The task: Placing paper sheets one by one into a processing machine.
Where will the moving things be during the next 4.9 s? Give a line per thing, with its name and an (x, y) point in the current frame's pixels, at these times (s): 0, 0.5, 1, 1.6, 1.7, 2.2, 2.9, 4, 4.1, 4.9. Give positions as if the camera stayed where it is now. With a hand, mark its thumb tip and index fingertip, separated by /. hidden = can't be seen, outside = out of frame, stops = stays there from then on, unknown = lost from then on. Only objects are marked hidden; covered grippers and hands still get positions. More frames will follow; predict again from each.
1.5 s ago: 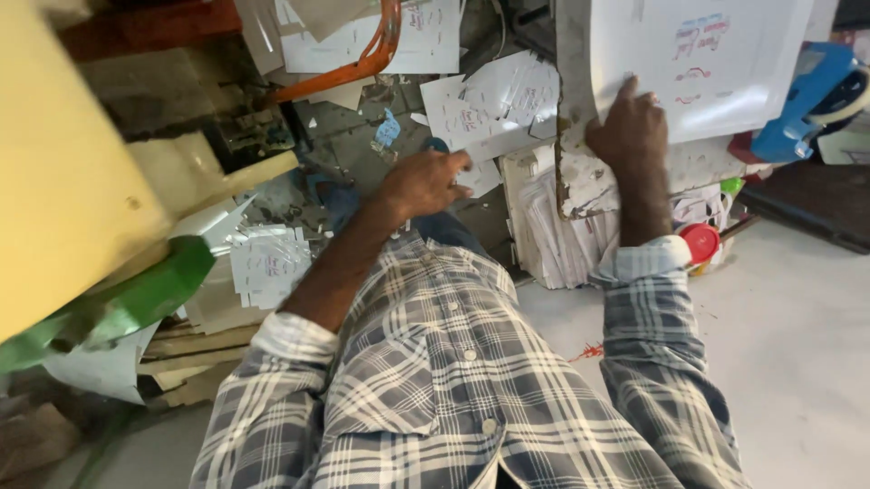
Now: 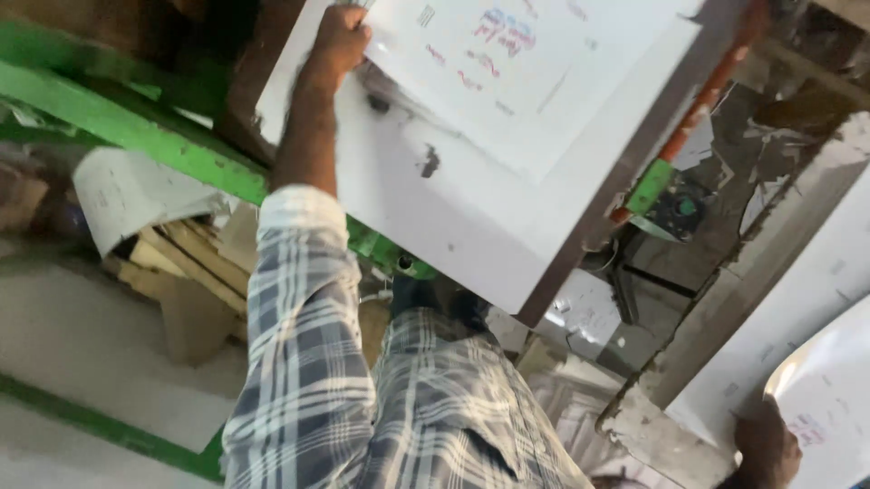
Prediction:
white printed paper sheet: (832, 401) (819, 392) (851, 389) (800, 398) (799, 398) (809, 395) (722, 335) outside outside (803, 322)
right hand: (746, 398)/(760, 394) (741, 407)/(765, 391) (707, 398)/(720, 386) (692, 379)/(719, 359) (700, 381)/(720, 358) (716, 383)/(724, 361) (688, 455)/(688, 443) (677, 92)/(709, 88) (720, 96)/(756, 90) outside

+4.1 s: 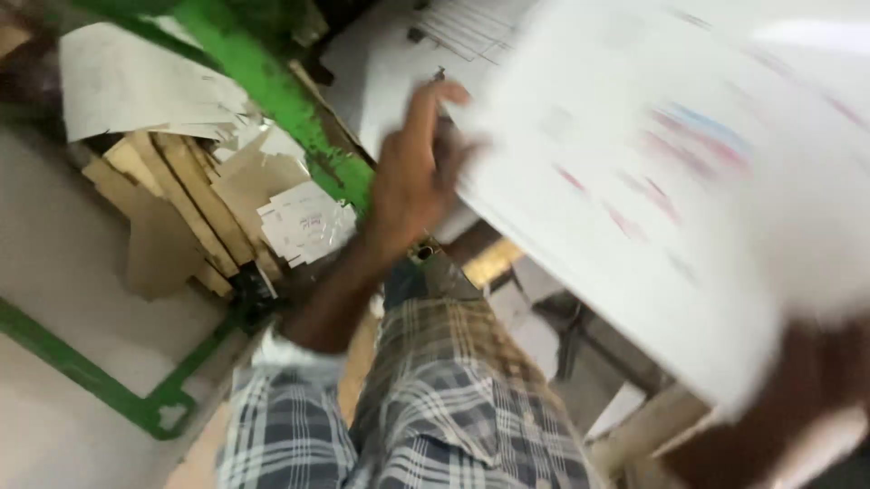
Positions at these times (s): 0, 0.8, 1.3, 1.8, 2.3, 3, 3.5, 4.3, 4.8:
white printed paper sheet: (707, 136) (768, 464) (671, 466) (712, 455) (650, 101) (593, 90) hidden hidden hidden
white printed paper sheet: (748, 423) (748, 423) (748, 423) (748, 423) (748, 423) (748, 423) (748, 423) (718, 474) (714, 486)
left hand: (486, 140)/(466, 105) (700, 384)/(714, 337) (614, 397)/(632, 375) (614, 403)/(641, 374) (516, 77)/(521, 45) (452, 62)/(453, 50) (575, 393)/(585, 383) (518, 389)/(531, 371) (591, 467)/(592, 443)
right hand: (782, 288)/(812, 298) outside outside outside (654, 196)/(663, 186) (599, 183)/(632, 162) (714, 217)/(715, 191) (612, 440)/(632, 457) (621, 448)/(638, 459)

